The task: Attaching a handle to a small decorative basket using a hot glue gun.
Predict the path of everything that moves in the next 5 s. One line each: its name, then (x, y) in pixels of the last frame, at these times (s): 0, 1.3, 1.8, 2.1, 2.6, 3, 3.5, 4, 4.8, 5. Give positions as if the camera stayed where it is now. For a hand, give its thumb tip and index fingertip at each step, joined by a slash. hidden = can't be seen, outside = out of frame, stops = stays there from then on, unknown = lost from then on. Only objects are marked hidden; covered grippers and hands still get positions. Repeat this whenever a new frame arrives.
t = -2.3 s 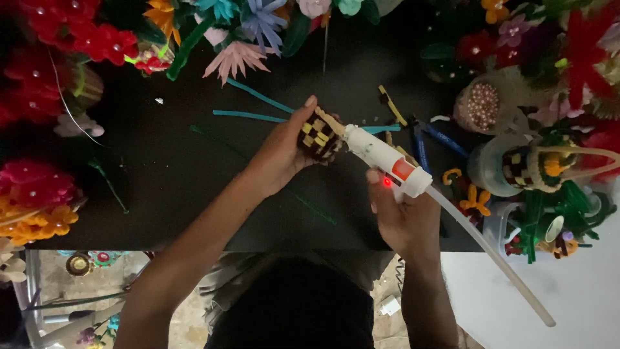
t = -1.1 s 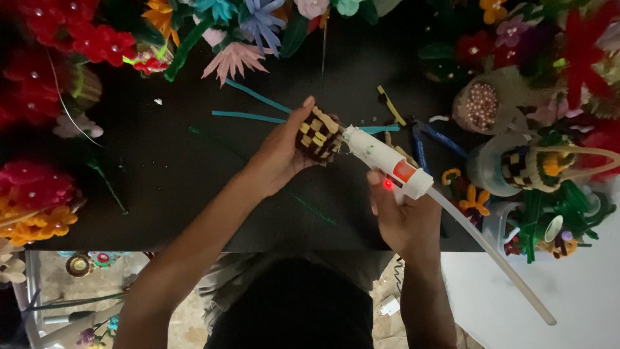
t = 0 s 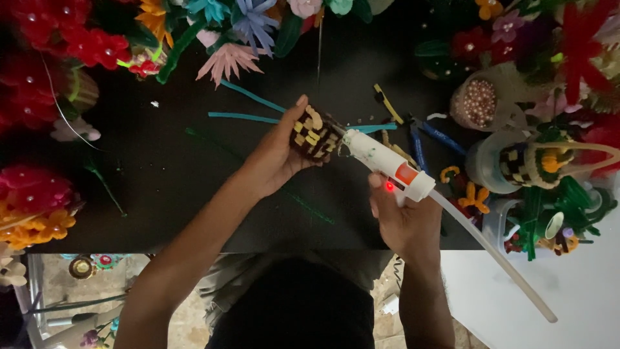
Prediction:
tan braided pipe cleaner strip: (313, 116) (305, 113) (301, 109) (297, 106) stops
right hand: (377, 173)/(370, 183) (377, 174)/(372, 180) (378, 173)/(375, 174) (376, 178)/(378, 173) (379, 178)/(381, 172) (379, 177)/(383, 169) (380, 175)/(384, 169) (380, 178)/(389, 168) (377, 174)/(387, 162) (381, 177)/(388, 173)

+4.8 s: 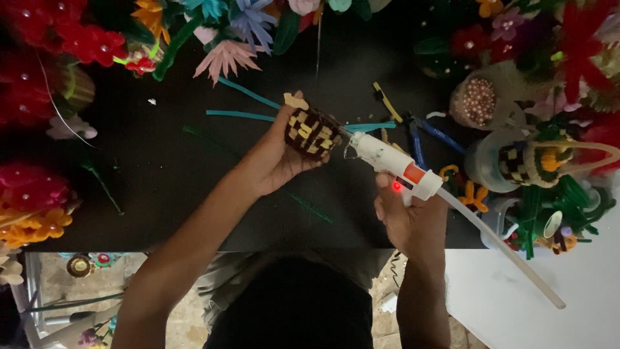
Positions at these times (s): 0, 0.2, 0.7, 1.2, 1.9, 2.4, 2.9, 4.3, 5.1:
brown and yellow checkered basket: (312, 132) (311, 132) (312, 132) (311, 131) (312, 132) (313, 132) (313, 132) (285, 125) (289, 125)
white hot glue gun: (395, 166) (395, 165) (400, 166) (395, 167) (396, 164) (397, 166) (402, 166) (365, 155) (373, 169)
tan braided pipe cleaner strip: (295, 102) (295, 102) (296, 102) (296, 102) (299, 103) (299, 103) (295, 102) (270, 113) (311, 133)
left hand: (298, 90)/(326, 124) (296, 88)/(324, 122) (296, 87)/(326, 122) (296, 88)/(325, 124) (299, 94)/(327, 125) (299, 92)/(328, 126) (295, 91)/(325, 125) (260, 82)/(305, 102) (292, 115)/(290, 92)
right hand: (376, 172)/(386, 160) (380, 176)/(387, 172) (382, 171)/(383, 164) (381, 172)/(378, 172) (382, 174)/(379, 167) (383, 173)/(378, 171) (388, 175)/(384, 175) (353, 154)/(376, 187) (318, 185)/(340, 156)

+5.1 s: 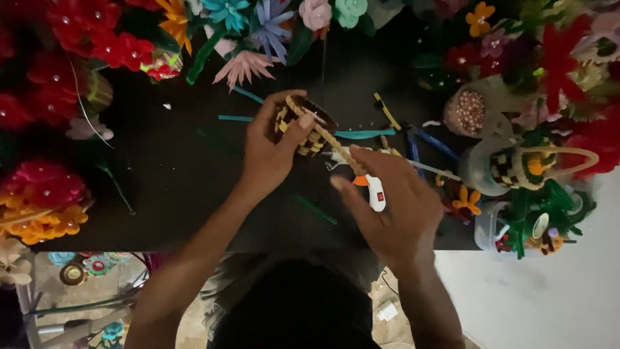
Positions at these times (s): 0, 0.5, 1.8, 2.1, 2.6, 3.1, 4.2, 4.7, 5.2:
brown and yellow checkered basket: (304, 128) (311, 125) (322, 133) (324, 135) (327, 138) (329, 139) (328, 136) (332, 140) (330, 142)
tan braided pipe cleaner strip: (326, 135) (327, 135) (331, 147) (332, 150) (335, 155) (336, 156) (338, 150) (339, 150) (335, 146)
left hand: (308, 118)/(305, 98) (301, 113)/(307, 91) (305, 119)/(326, 110) (308, 122)/(327, 107) (317, 133)/(326, 105) (322, 135)/(329, 105) (319, 131)/(331, 105) (326, 135)/(335, 107) (323, 127)/(335, 111)
right hand: (335, 181)/(355, 154) (359, 162)/(357, 153) (359, 153)/(361, 151) (360, 154)/(361, 152) (365, 154)/(363, 153) (365, 155)/(364, 151) (366, 160)/(367, 153) (364, 154)/(370, 145) (360, 156)/(366, 145)

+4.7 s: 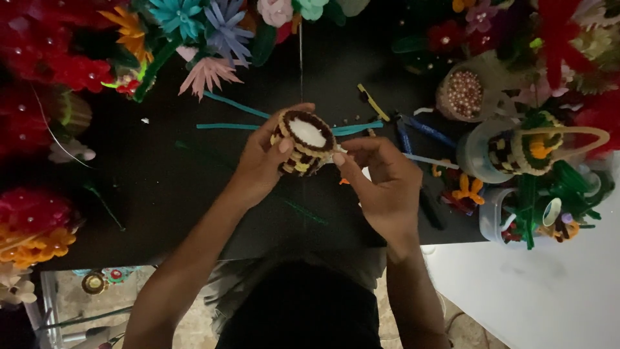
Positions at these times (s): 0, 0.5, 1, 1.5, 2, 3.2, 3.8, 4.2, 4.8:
brown and yellow checkered basket: (304, 142) (304, 143) (296, 136) (268, 119) (282, 136) (296, 146) (295, 143) (290, 147) (289, 157)
tan braided pipe cleaner strip: (311, 151) (309, 147) (304, 139) (273, 99) (290, 124) (300, 134) (305, 156) (304, 162) (304, 170)
left hand: (293, 138)/(307, 105) (291, 129)/(309, 110) (290, 132)/(299, 103) (233, 98)/(288, 99) (246, 100)/(306, 111) (267, 119)/(310, 128) (309, 165)/(294, 108) (311, 169)/(296, 112) (313, 171)/(293, 111)
right hand: (337, 154)/(343, 144) (334, 156)/(341, 144) (314, 155)/(320, 142) (327, 329)/(330, 322) (309, 166)/(318, 136) (319, 151)/(329, 140) (326, 162)/(328, 157) (313, 169)/(312, 165) (317, 176)/(322, 174)

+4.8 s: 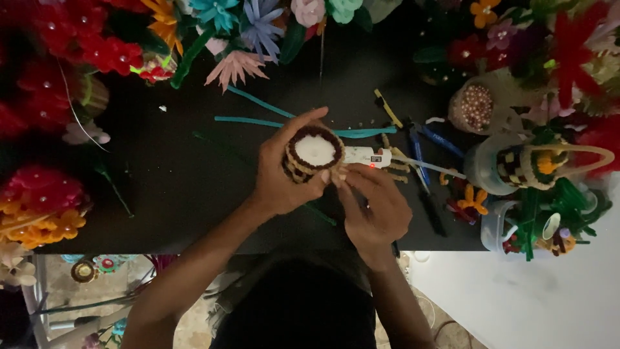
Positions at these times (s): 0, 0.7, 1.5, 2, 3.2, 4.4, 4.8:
tan braided pipe cleaner strip: (326, 169) (327, 175) (327, 173) (327, 173) (329, 171) (329, 188) (324, 166)
left hand: (335, 170)/(321, 110) (337, 171)/(328, 112) (340, 168)/(325, 107) (339, 171)/(323, 107) (339, 172)/(319, 104) (342, 193)/(303, 114) (332, 168)/(295, 104)
right hand: (338, 175)/(344, 173) (332, 185)/(341, 180) (330, 188)/(339, 175) (334, 183)/(339, 174) (332, 184)/(339, 172) (337, 184)/(345, 174) (362, 179)/(372, 159)

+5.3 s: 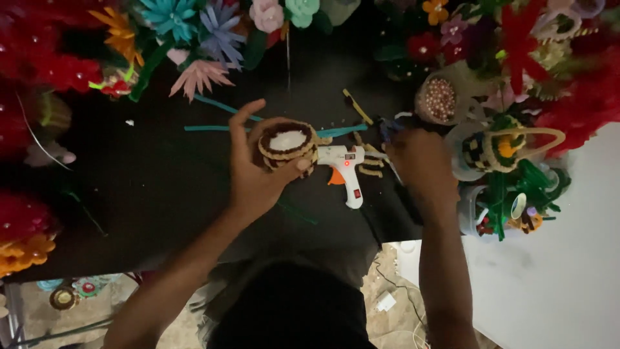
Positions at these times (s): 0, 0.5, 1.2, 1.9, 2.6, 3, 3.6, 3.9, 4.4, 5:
brown and yellow checkered basket: (288, 147) (296, 156) (284, 145) (268, 151) (275, 150) (278, 148) (284, 149) (289, 148) (292, 145) (296, 146)
tan braided pipe cleaner strip: (295, 154) (303, 158) (302, 155) (299, 149) (306, 149) (308, 150) (314, 152) (318, 153) (319, 151) (323, 150)
blue-handled cutting pliers: (391, 129) (394, 132) (432, 87) (327, 173) (324, 166) (327, 167) (334, 168) (339, 169) (343, 166) (347, 167)
left hand: (307, 159)/(260, 101) (301, 179)/(271, 103) (301, 170)/(248, 100) (307, 188)/(230, 115) (313, 186)/(240, 114) (314, 185)/(245, 112) (319, 182)/(254, 112) (322, 178)/(258, 110) (321, 170)/(260, 105) (325, 167)/(266, 105)
right hand: (385, 142)/(399, 157) (385, 128)/(397, 128) (437, 84)/(413, 74) (326, 186)/(336, 194) (324, 176)/(333, 186) (327, 176)/(337, 176) (332, 171)/(330, 159) (333, 171)/(332, 160) (336, 166)/(335, 154) (339, 169)/(339, 157)

